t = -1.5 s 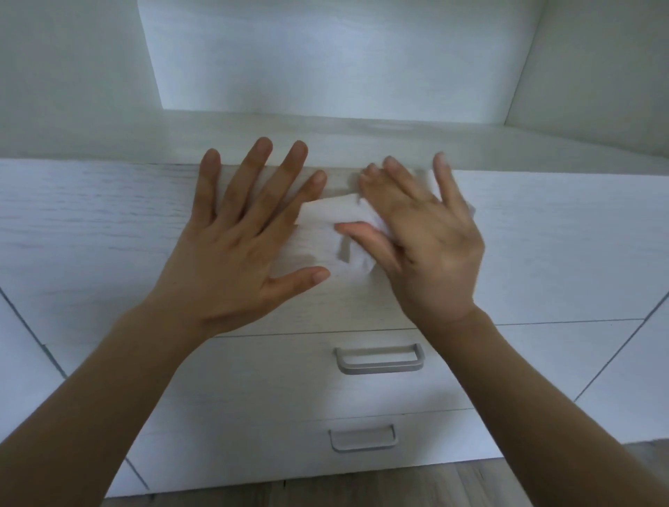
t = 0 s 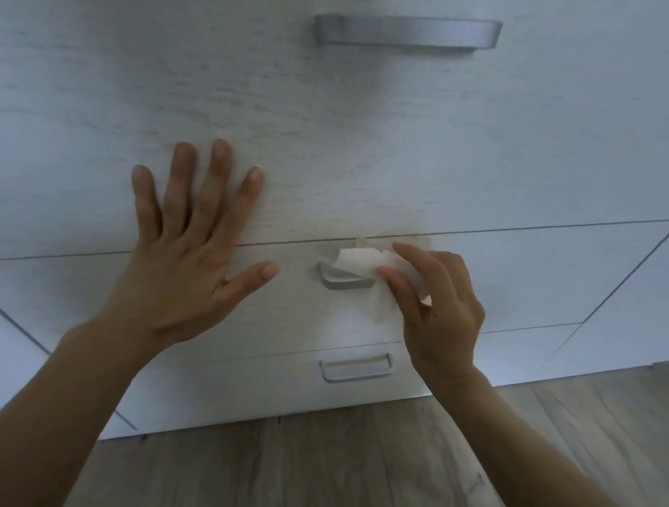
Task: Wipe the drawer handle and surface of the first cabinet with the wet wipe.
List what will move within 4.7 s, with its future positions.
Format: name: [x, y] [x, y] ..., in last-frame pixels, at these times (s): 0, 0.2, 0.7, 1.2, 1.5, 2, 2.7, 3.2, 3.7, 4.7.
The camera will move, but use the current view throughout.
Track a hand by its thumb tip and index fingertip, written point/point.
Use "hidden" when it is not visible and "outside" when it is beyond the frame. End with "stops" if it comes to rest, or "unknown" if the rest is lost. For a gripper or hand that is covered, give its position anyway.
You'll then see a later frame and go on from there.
white wet wipe: [376, 270] [346, 290] [317, 294] [357, 293] [317, 292] [350, 296] [318, 294] [370, 293] [338, 292] [341, 295]
right hand: [391, 261]/[397, 241] [364, 274]/[369, 266] [324, 274]/[340, 265] [370, 276]/[379, 263] [336, 273]/[346, 266] [367, 280]/[379, 263] [340, 277]/[349, 264] [385, 275]/[402, 260] [359, 273]/[372, 256] [359, 275]/[374, 264]

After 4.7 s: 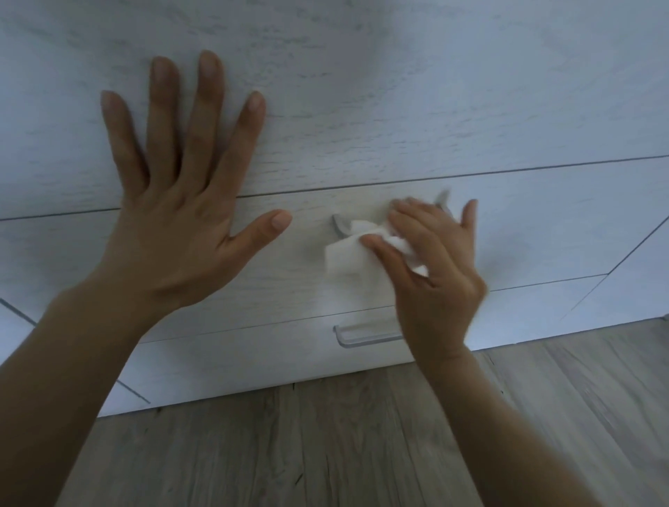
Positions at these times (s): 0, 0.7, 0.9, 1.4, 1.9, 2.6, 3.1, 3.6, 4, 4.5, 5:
white wet wipe: [358, 251] [342, 247] [383, 243] [355, 255] [337, 246] [343, 248] [407, 243] [441, 323] [360, 346] [348, 344] [365, 346]
left hand: [297, 198]/[254, 80] [288, 192]/[241, 83] [291, 191]/[242, 85] [298, 207]/[252, 96] [298, 211]/[254, 96] [301, 210]/[253, 92] [300, 209]/[253, 93] [306, 356]/[295, 290] [288, 338]/[274, 286] stops
right hand: [378, 227]/[393, 215] [366, 228]/[378, 217] [396, 223]/[407, 212] [367, 233]/[381, 219] [354, 233]/[365, 220] [359, 234]/[371, 220] [417, 229]/[423, 218] [458, 313]/[469, 299] [374, 332]/[379, 322] [343, 334]/[355, 337] [365, 337]/[367, 329]

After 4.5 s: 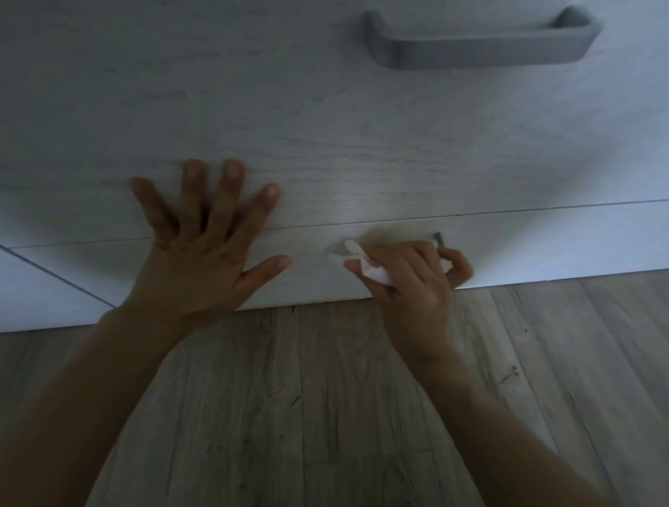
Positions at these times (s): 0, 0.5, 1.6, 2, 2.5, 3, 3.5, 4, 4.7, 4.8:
white wet wipe: [362, 263] [383, 268] [382, 270] [360, 265] [380, 267] [386, 267] [375, 273] [364, 275] [348, 265] [348, 256]
right hand: [357, 250]/[371, 256] [385, 256]/[388, 246] [382, 260]/[388, 247] [358, 255]/[369, 256] [373, 257]/[386, 253] [377, 256]/[392, 256] [358, 256]/[372, 254] [351, 258]/[362, 254] [352, 259]/[359, 246] [352, 261]/[359, 246]

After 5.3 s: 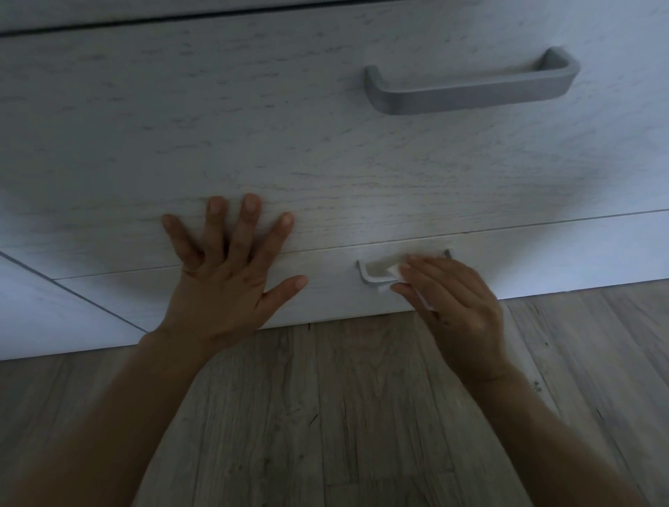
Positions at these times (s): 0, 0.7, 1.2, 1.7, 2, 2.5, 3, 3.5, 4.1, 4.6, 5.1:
white wet wipe: [395, 277] [453, 259] hidden hidden hidden hidden hidden hidden hidden hidden hidden
left hand: [306, 271]/[286, 206] [289, 295]/[274, 221] unknown
right hand: [399, 276]/[403, 263] [476, 268]/[465, 252] unknown

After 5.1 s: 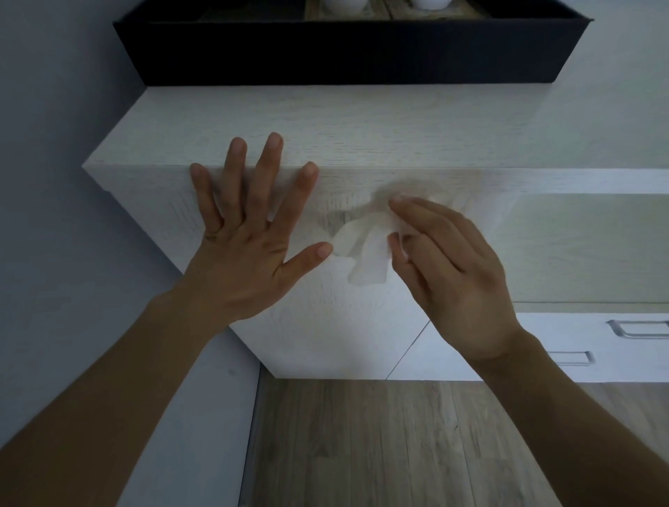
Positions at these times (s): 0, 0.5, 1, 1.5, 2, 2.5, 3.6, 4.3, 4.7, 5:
white wet wipe: [368, 243] [358, 249] [350, 238] [378, 243] [377, 260] [386, 261] [379, 259] [378, 252] [366, 243] [389, 256]
right hand: [398, 231]/[403, 249] [368, 230]/[382, 225] [372, 238]/[364, 217] [411, 237]/[413, 221] [390, 249]/[398, 231] [394, 237]/[398, 222] [374, 231]/[393, 230] [381, 230]/[382, 228] [344, 233]/[343, 218] [400, 237]/[396, 219]

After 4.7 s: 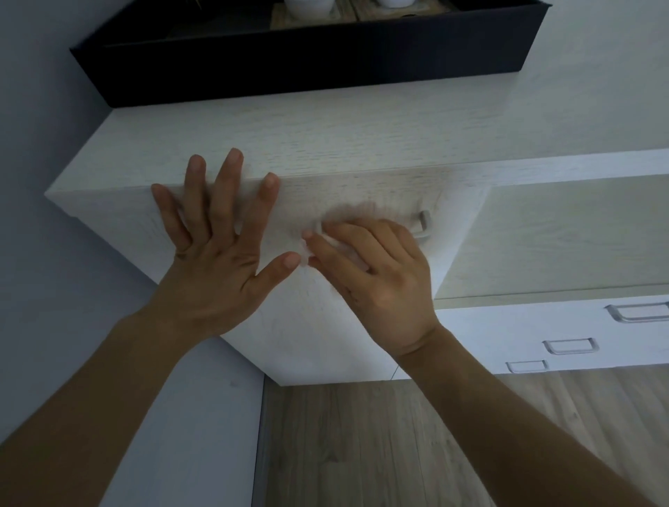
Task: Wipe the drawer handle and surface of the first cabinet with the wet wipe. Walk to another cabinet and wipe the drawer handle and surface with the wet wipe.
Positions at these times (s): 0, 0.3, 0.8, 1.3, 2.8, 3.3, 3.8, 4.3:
white wet wipe: [340, 249] [364, 260] [401, 264] outside hidden hidden hidden hidden
left hand: [301, 252]/[277, 165] [300, 250]/[273, 165] [301, 255]/[274, 169] [438, 287]/[393, 232] unknown
right hand: [317, 240]/[314, 225] [375, 239]/[368, 221] [425, 250]/[399, 227] outside unknown

